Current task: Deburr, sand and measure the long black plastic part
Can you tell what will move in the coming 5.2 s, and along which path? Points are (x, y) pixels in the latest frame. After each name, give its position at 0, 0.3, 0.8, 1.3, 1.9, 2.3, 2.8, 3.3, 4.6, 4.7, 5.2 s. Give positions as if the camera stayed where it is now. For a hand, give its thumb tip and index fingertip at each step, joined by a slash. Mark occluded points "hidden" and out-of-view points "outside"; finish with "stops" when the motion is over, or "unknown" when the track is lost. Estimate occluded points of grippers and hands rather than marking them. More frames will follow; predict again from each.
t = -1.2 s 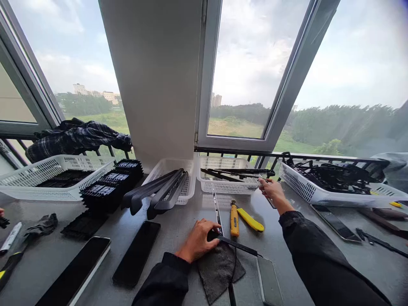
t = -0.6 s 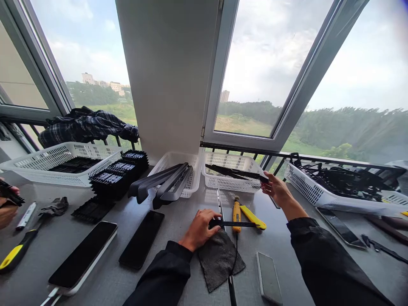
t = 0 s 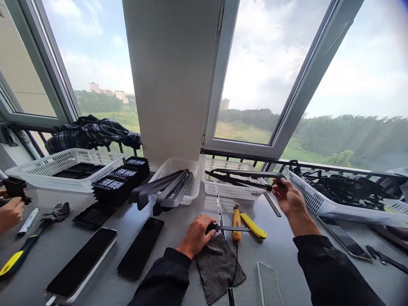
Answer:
long black plastic part: (245, 173) (245, 180) (230, 207) (215, 215) (224, 228) (238, 251) (231, 248) (216, 251) (210, 250) (212, 250) (212, 254)
black caliper: (226, 228) (219, 222) hidden hidden (203, 216) (203, 216) (203, 216) (203, 216) (232, 210) (226, 212) (225, 214)
left hand: (214, 231)/(218, 225) (204, 225)/(210, 220) (200, 216)/(200, 207) (215, 220)/(216, 217) (228, 238)/(226, 240) (234, 252)/(237, 227) (226, 231)/(227, 216) (218, 222)/(224, 221) (207, 211)/(218, 216) (206, 211)/(220, 229) (203, 212)/(216, 238)
right hand: (280, 179)/(281, 181) (296, 184)/(296, 189) (274, 204)/(275, 210) (258, 204)/(260, 208) (244, 206)/(242, 203) (240, 210)/(234, 208) (230, 215)/(222, 214) (229, 219)/(224, 218) (240, 211)/(239, 211) (235, 216)/(233, 216) (229, 219)/(230, 215)

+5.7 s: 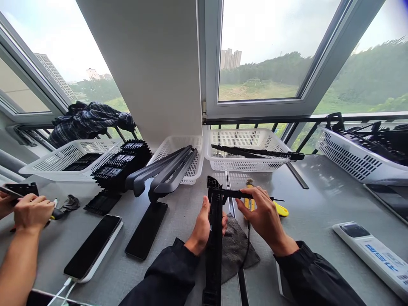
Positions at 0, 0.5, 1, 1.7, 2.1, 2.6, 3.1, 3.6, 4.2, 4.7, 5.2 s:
long black plastic part: (215, 239) (212, 238) (212, 238) (211, 237) (211, 237) (212, 237) (219, 226) (219, 222) (218, 221) (217, 221) (214, 220)
black caliper: (232, 194) (228, 197) (227, 198) (227, 197) (226, 197) (227, 203) (240, 187) (237, 190) (235, 189) (235, 191) (233, 192)
left hand: (206, 194)/(221, 217) (200, 192)/(218, 210) (200, 190)/(217, 209) (199, 191)/(215, 210) (200, 191)/(214, 209) (201, 192)/(216, 213) (213, 195)/(233, 209) (219, 200)/(227, 209) (218, 198)/(223, 209) (217, 198)/(221, 210) (207, 193)/(224, 199)
right hand: (239, 198)/(239, 194) (237, 201)/(235, 198) (236, 203)/(234, 198) (235, 203)/(233, 197) (234, 203)/(231, 197) (235, 206)/(232, 205) (242, 193)/(243, 188) (244, 196)/(245, 190) (241, 197)/(241, 189) (240, 198)/(240, 191) (241, 199)/(239, 195)

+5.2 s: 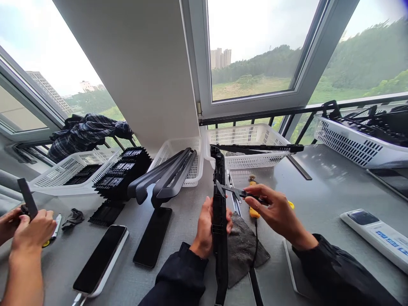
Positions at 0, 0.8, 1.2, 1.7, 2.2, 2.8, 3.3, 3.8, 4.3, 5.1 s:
long black plastic part: (220, 221) (211, 222) (213, 222) (213, 225) (210, 222) stops
black caliper: (236, 191) (228, 218) (228, 217) (228, 219) stops
left hand: (210, 194)/(228, 199) (198, 189)/(214, 192) (201, 190)/(215, 189) (201, 190)/(215, 189) (199, 188)/(213, 188) (199, 187)/(212, 187) (197, 187)/(211, 187) (196, 188)/(211, 189) (195, 187)/(211, 190) (194, 188)/(211, 193)
right hand: (244, 197)/(242, 193) (240, 221)/(236, 216) (241, 219)/(237, 214) (241, 219)/(236, 216) (239, 220)/(232, 212) (241, 221)/(231, 210) (241, 222)/(230, 210) (240, 221)/(234, 214) stops

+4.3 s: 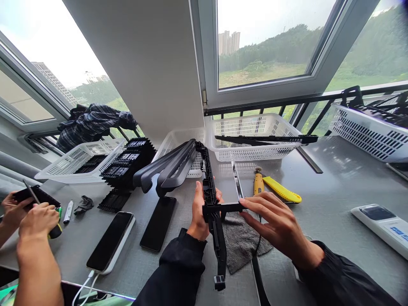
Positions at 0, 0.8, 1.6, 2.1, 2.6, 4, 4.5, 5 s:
long black plastic part: (212, 211) (211, 211) (212, 211) (212, 211) (220, 216) (223, 215) stops
black caliper: (229, 207) (229, 209) (229, 209) (230, 209) (283, 186) (289, 193) (251, 186) (206, 196)
left hand: (199, 178)/(215, 181) (198, 179)/(215, 184) (199, 179)/(217, 187) (201, 178)/(216, 181) (215, 184)/(227, 184) (219, 186)/(229, 186) (221, 186)/(228, 185) (223, 187)/(230, 186)
right hand: (244, 212)/(237, 204) (243, 213)/(238, 207) (242, 211)/(237, 207) (241, 212)/(236, 205) (286, 177)/(269, 178) (256, 189)/(268, 209) (249, 194)/(249, 183) (248, 196)/(246, 200)

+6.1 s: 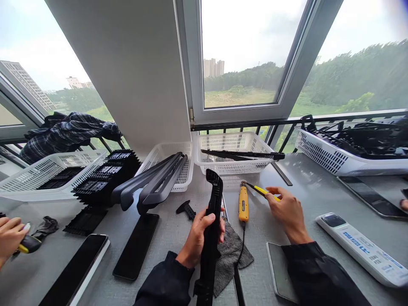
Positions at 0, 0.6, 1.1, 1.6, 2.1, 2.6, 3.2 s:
long black plastic part: (211, 236) (214, 240) stops
yellow utility knife: (265, 193) (245, 200) (246, 199) (246, 200) (250, 200) stops
right hand: (266, 192)/(264, 190) (238, 202)/(237, 201) (241, 200)/(240, 199) (240, 201)/(239, 200) (242, 200)/(240, 200) stops

